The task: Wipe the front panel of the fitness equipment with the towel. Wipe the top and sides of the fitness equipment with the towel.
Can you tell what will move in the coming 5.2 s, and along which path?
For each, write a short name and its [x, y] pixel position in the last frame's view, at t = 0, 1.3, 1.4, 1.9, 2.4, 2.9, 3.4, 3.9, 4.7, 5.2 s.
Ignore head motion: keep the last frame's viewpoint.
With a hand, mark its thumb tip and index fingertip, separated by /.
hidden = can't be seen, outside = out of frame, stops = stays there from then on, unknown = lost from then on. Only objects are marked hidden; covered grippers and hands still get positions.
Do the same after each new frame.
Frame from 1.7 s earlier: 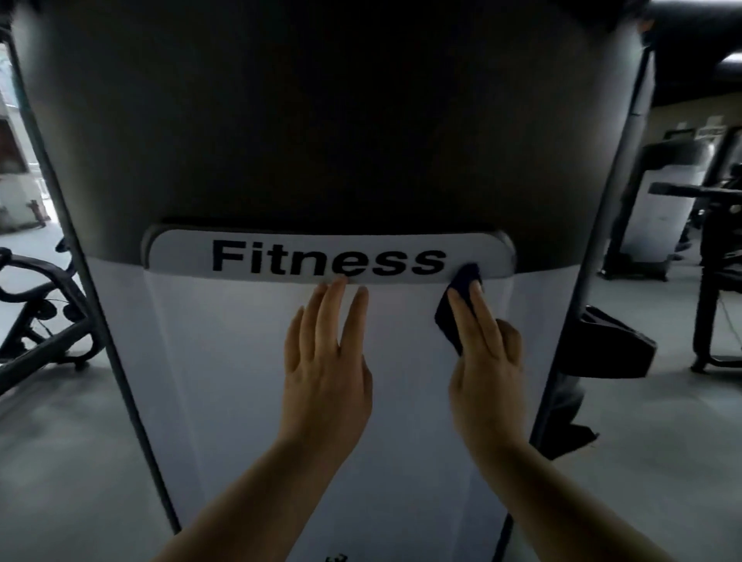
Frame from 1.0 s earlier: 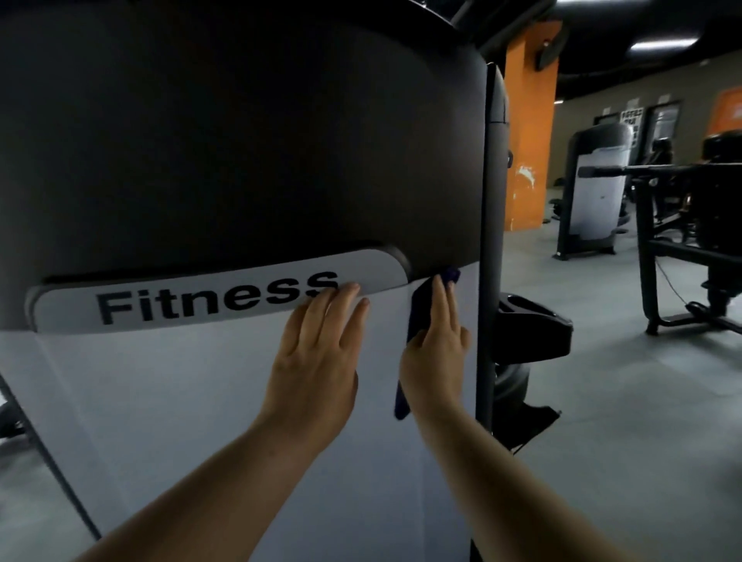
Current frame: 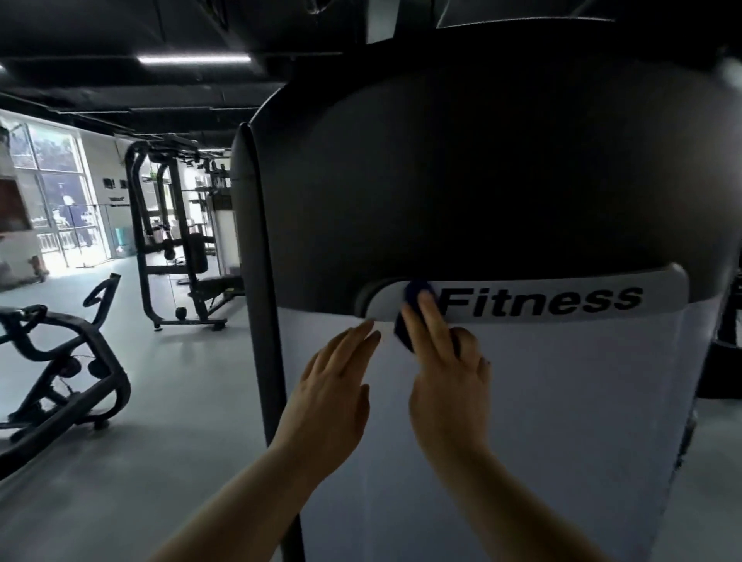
blue towel: [414, 313] [232, 205] [227, 176] [206, 138] [201, 151] [195, 157] [233, 134] [242, 134] [247, 163] [254, 188]
left hand: [369, 388]/[377, 329] [232, 241]/[228, 200] [229, 224]/[231, 182] [223, 190]/[213, 144] [229, 188]/[220, 151] [189, 170]/[196, 153] [237, 144]/[229, 121] [229, 146]/[248, 120] [251, 197]/[248, 169] [253, 220]/[250, 195]
right hand: [415, 390]/[415, 307] [226, 257]/[239, 210] [228, 235]/[233, 182] [216, 193]/[205, 139] [206, 184]/[201, 145] [204, 178]/[194, 130] [217, 201]/[210, 175] [242, 213]/[237, 188] [230, 247]/[222, 201] [219, 248]/[219, 211]

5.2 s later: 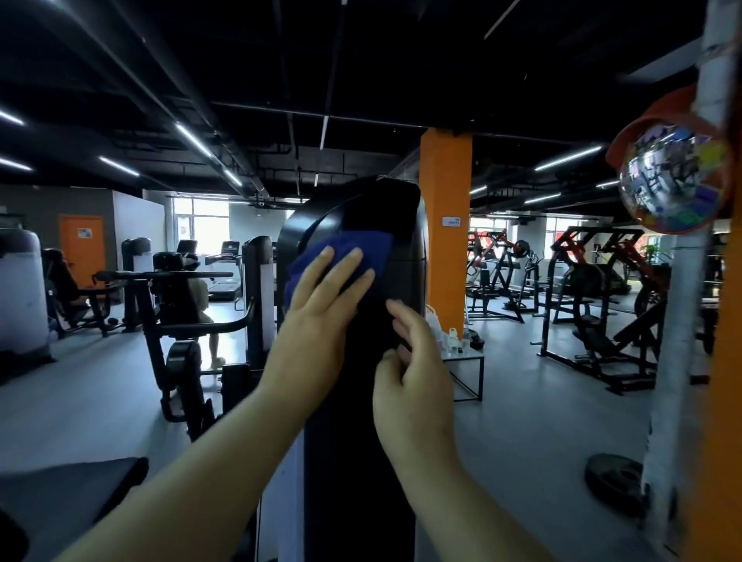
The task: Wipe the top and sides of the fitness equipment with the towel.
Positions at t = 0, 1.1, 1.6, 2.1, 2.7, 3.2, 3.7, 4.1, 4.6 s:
blue towel: [342, 262] [292, 262] [278, 244] [281, 308] [290, 376] [292, 399] [291, 387] [296, 385] [300, 408]
left hand: [345, 308]/[361, 272] [284, 300]/[295, 265] [278, 280]/[280, 243] [275, 341]/[279, 305] [279, 404]/[286, 374] [281, 432]/[285, 393] [284, 427]/[295, 390] [290, 427]/[298, 388] [285, 442]/[292, 408]
right hand: [391, 352]/[386, 297] [323, 352]/[328, 287] [294, 348]/[277, 283] [282, 379]/[272, 323] [274, 416]/[276, 370] [285, 442]/[293, 396] [299, 445]/[298, 401] [301, 457]/[302, 410] [294, 464]/[296, 410]

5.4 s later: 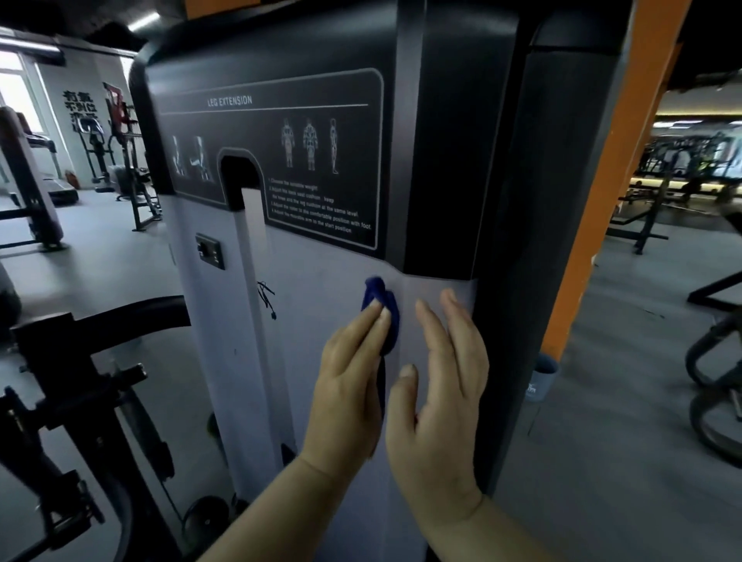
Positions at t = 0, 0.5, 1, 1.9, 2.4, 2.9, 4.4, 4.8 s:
blue towel: [380, 313] [362, 288] [295, 245] [278, 261] [301, 305] [320, 295] [387, 359] [401, 377]
left hand: [384, 351]/[377, 308] [353, 338]/[360, 285] [300, 302]/[295, 242] [284, 306]/[277, 253] [306, 351]/[302, 296] [324, 349]/[325, 290] [382, 409]/[401, 354] [404, 420]/[431, 369]
right hand: [414, 365]/[429, 304] [365, 363]/[389, 302] [348, 380]/[353, 301] [334, 386]/[336, 321] [342, 392]/[332, 348] [373, 398]/[372, 337] [453, 423]/[475, 354] [470, 426]/[486, 360]

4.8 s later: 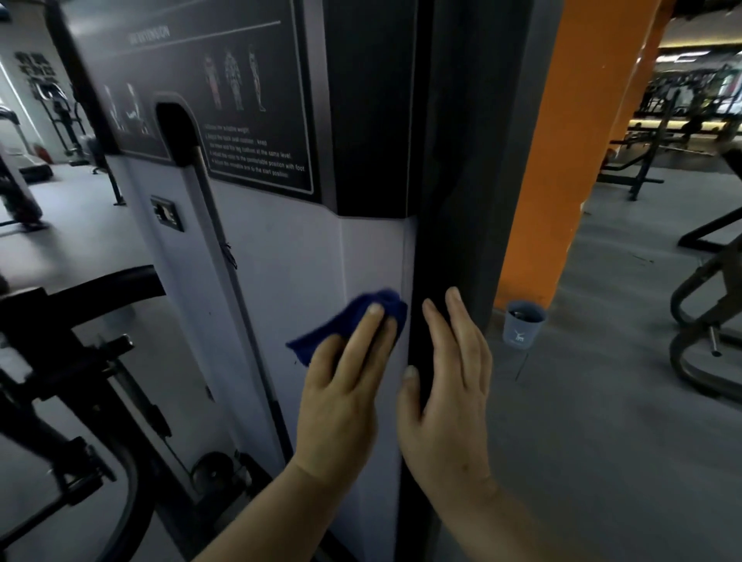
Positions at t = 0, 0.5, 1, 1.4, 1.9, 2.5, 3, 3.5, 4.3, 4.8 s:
blue towel: [351, 324] [359, 335] [362, 360] [353, 382] [354, 345] [363, 383] [360, 377] [331, 332] [330, 374] [314, 386]
left hand: [356, 365]/[378, 315] [360, 379]/[394, 330] [363, 410]/[371, 354] [353, 424]/[354, 373] [347, 384]/[362, 338] [377, 413]/[399, 385] [352, 405]/[373, 372] [334, 359]/[335, 319] [336, 410]/[336, 365] [331, 427]/[344, 404]
right hand: [418, 366]/[432, 302] [429, 375]/[433, 311] [421, 407]/[417, 342] [422, 419]/[414, 357] [406, 412]/[411, 353] [423, 417]/[429, 364] [408, 407]/[413, 349] [368, 391]/[380, 337] [356, 421]/[359, 359] [335, 445]/[343, 392]

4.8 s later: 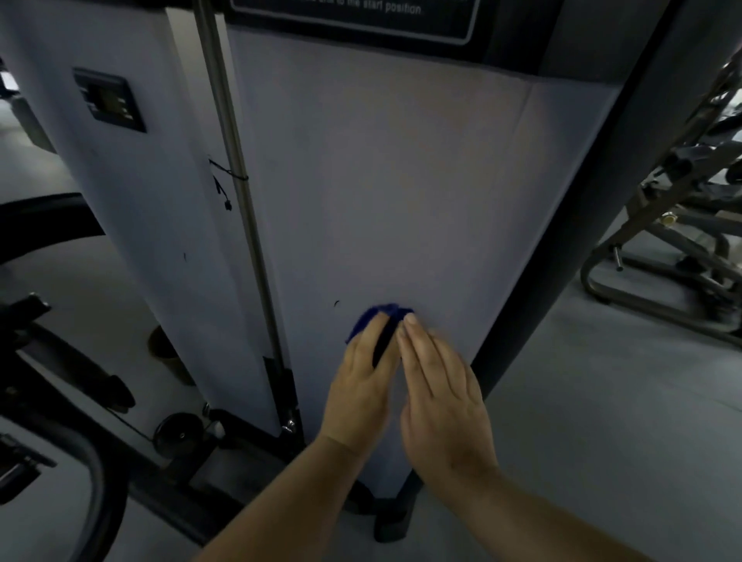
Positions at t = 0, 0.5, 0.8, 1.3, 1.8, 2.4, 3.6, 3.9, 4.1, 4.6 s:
blue towel: [380, 327] [336, 319] [343, 334] [372, 328] [413, 293] [421, 377] [324, 264] [284, 169] [290, 197] [243, 148]
left hand: [404, 369]/[432, 342] [343, 350]/[337, 300] [350, 363]/[339, 315] [396, 346]/[397, 314] [415, 331]/[424, 283] [439, 402]/[454, 368] [350, 306]/[361, 256] [288, 218]/[311, 160] [299, 241]/[320, 187] [253, 184]/[243, 102]
right hand: [420, 387]/[415, 330] [397, 406]/[397, 337] [390, 403]/[389, 337] [411, 389]/[408, 333] [472, 397]/[477, 350] [484, 391]/[478, 354] [395, 325]/[377, 275] [362, 285]/[351, 221] [345, 264]/[328, 200] [325, 220]/[305, 156]

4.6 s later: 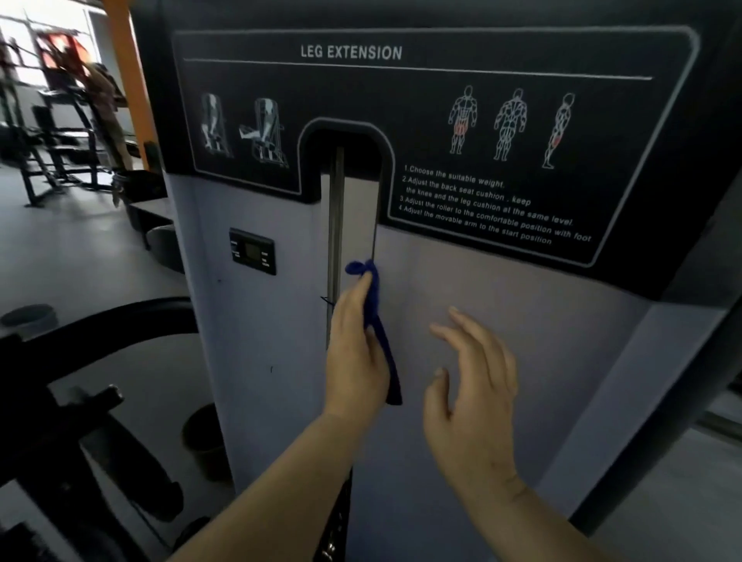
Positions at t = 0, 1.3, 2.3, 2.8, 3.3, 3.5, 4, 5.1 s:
blue towel: [371, 304] [361, 187] [270, 239] [275, 211] [240, 229] [227, 211] [183, 206] [199, 217]
left hand: [370, 328]/[382, 274] [344, 170]/[350, 146] [283, 284]/[296, 217] [282, 256]/[291, 195] [251, 273]/[259, 208] [219, 249]/[221, 185] [199, 240]/[187, 175] [209, 256]/[205, 202]
right hand: [444, 374]/[434, 322] [396, 253]/[385, 205] [331, 229]/[310, 223] [330, 237]/[313, 223] [303, 237]/[322, 218] stops

